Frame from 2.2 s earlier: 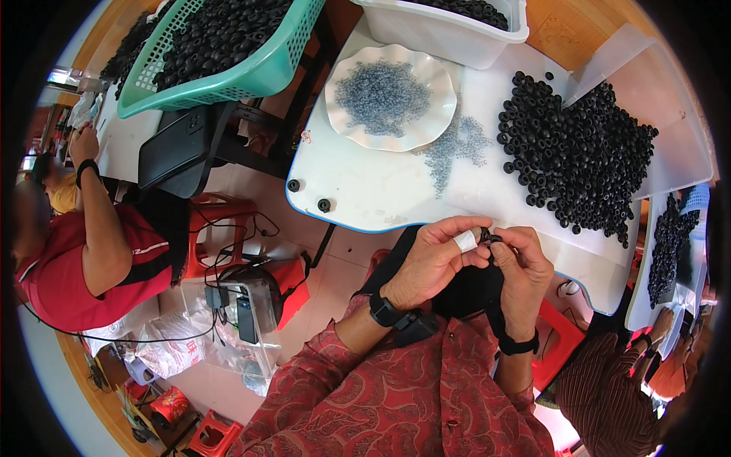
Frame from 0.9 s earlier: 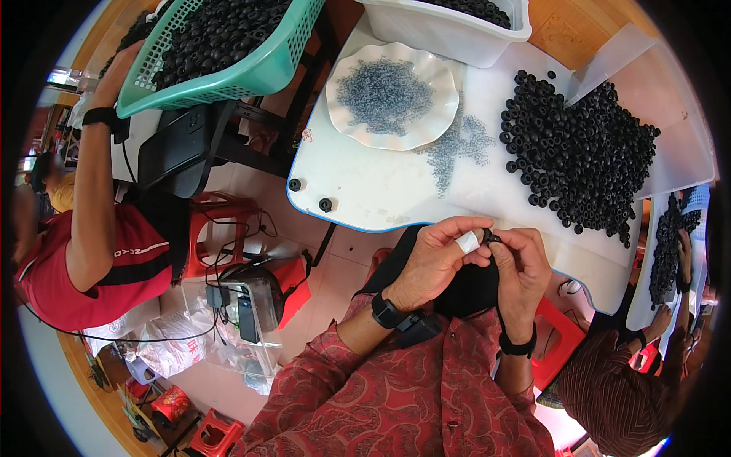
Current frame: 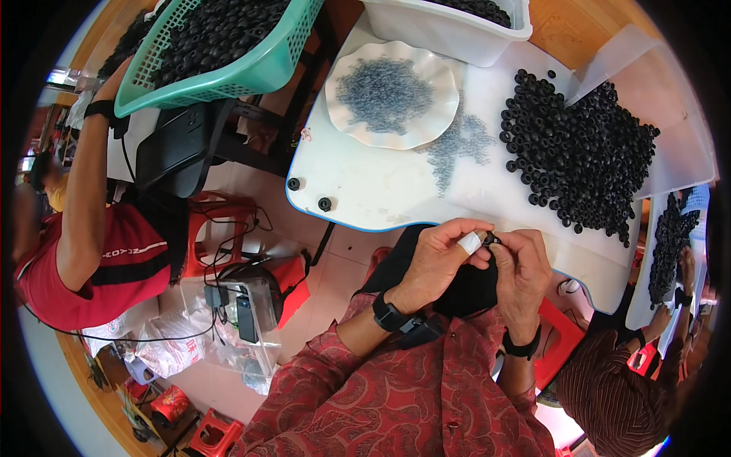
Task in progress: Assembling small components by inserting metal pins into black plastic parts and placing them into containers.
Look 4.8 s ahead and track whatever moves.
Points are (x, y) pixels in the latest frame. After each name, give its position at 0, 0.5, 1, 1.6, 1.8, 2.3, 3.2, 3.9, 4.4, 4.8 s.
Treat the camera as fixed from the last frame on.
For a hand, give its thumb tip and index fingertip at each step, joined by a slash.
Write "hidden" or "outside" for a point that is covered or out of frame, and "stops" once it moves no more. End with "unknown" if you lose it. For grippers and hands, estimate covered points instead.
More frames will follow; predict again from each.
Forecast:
left hand: (478, 237)/(490, 227) (472, 238)/(485, 231) (478, 240)/(487, 231) (485, 248)/(490, 241) (488, 250)/(494, 243) (483, 243)/(494, 234) (477, 253)/(490, 238) (476, 256)/(490, 239) (479, 249)/(489, 240) (475, 235)/(490, 233)
right hand: (499, 246)/(504, 237) (486, 251)/(492, 243) (488, 252)/(494, 247) (487, 261)/(496, 256) (487, 261)/(497, 256) (485, 262)/(493, 246) (459, 264)/(484, 224) (462, 260)/(491, 221) (467, 250)/(485, 222) (474, 261)/(495, 226)

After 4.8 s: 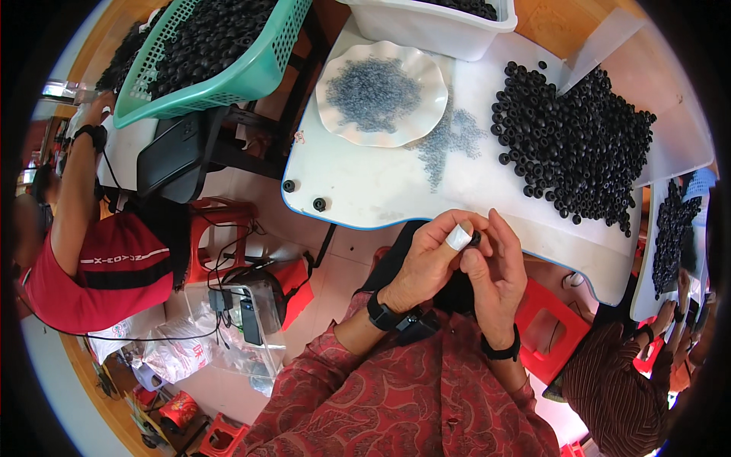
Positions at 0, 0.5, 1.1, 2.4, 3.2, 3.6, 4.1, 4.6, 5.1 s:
small black plastic wheel: (475, 238) (488, 238) (492, 233) hidden hidden hidden hidden hidden hidden
small black plastic wheel: hidden hidden hidden hidden (533, 184) (518, 201) (494, 225) stops
left hand: (467, 228)/(484, 226) (478, 247)/(490, 224) (488, 245)/(498, 220) (468, 149)/(477, 138) (478, 214)/(488, 201) (487, 225)/(496, 204) (484, 225)/(500, 212) (478, 226)/(495, 218) (480, 227)/(495, 218)
right hand: (468, 255)/(489, 219) (501, 243)/(499, 232) (506, 246)/(509, 243) (538, 207)/(543, 193) (530, 187)/(540, 183) (500, 231)/(505, 209) (500, 235)/(515, 208) (508, 230)/(510, 214) (503, 230)/(507, 215)

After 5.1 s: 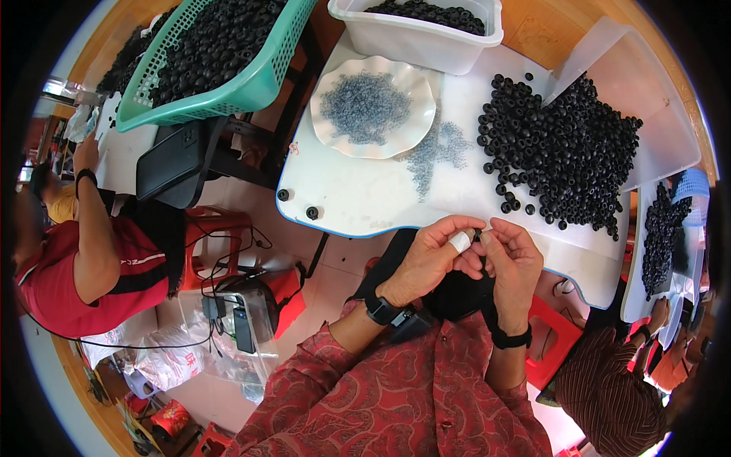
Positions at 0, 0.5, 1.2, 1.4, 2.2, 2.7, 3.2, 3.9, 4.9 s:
small black plastic wheel: (477, 234) (463, 232) (452, 224) (452, 224) (452, 221) (459, 228) (463, 231) stops
small metal pin: hidden hidden hidden (463, 174) (465, 226) (462, 236) (465, 241) (470, 238) hidden
left hand: (467, 234)/(482, 225) (453, 231)/(462, 221) (441, 226)/(452, 211) (442, 225)/(453, 211) (440, 223)/(452, 209) (449, 230)/(460, 216) (454, 233)/(466, 223) stops
right hand: (489, 236)/(493, 222) (475, 226)/(476, 216) (470, 179)/(473, 169) (471, 179)/(473, 176) (473, 230)/(473, 230) (470, 233)/(471, 233) (473, 236)/(476, 235) (478, 231)/(479, 235) (528, 194)/(526, 187)

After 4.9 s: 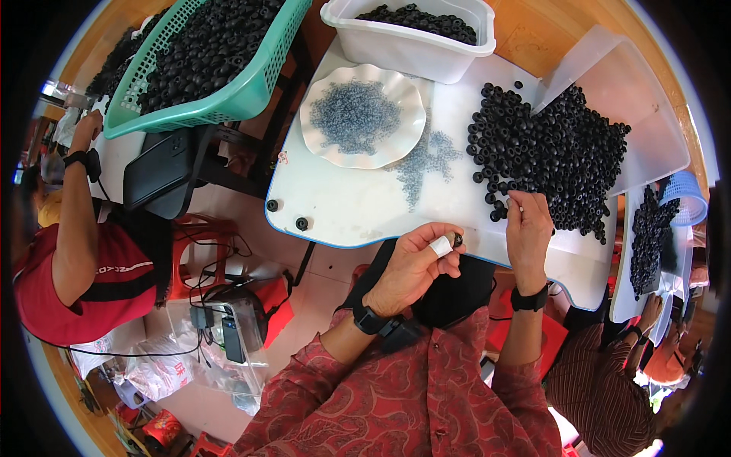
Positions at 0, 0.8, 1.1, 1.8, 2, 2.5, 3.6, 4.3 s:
small black plastic wheel: hidden (500, 216) (481, 233) (468, 240) (472, 244) (464, 253) (471, 249) (477, 244)
right hand: (516, 202)/(514, 194) (500, 223)/(503, 219) (483, 237)/(482, 233) (474, 242)/(470, 231) (478, 249)/(474, 240) (468, 258)/(471, 247) (475, 253)/(473, 244) (483, 248)/(479, 239)

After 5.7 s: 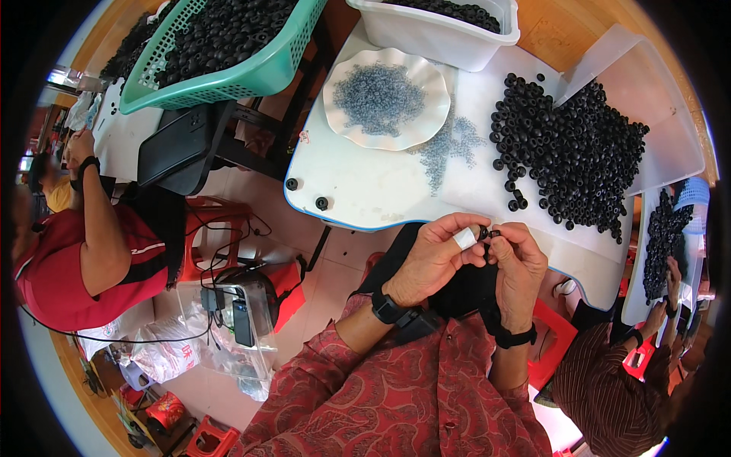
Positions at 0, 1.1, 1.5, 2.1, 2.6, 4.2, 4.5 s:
small black plastic wheel: (495, 234) (498, 236) (500, 239) (499, 238) (496, 241) (486, 244) (484, 246)
left hand: (472, 230)/(485, 221) (476, 240)/(489, 220) (484, 248)/(492, 226) (481, 242)/(490, 226) (475, 241)/(488, 225) stops
right hand: (495, 240)/(496, 230) (494, 242)/(500, 234) (495, 244)/(502, 237) (495, 243)/(501, 237) (493, 246)/(500, 238) (487, 248)/(492, 241) (482, 250)/(489, 242)

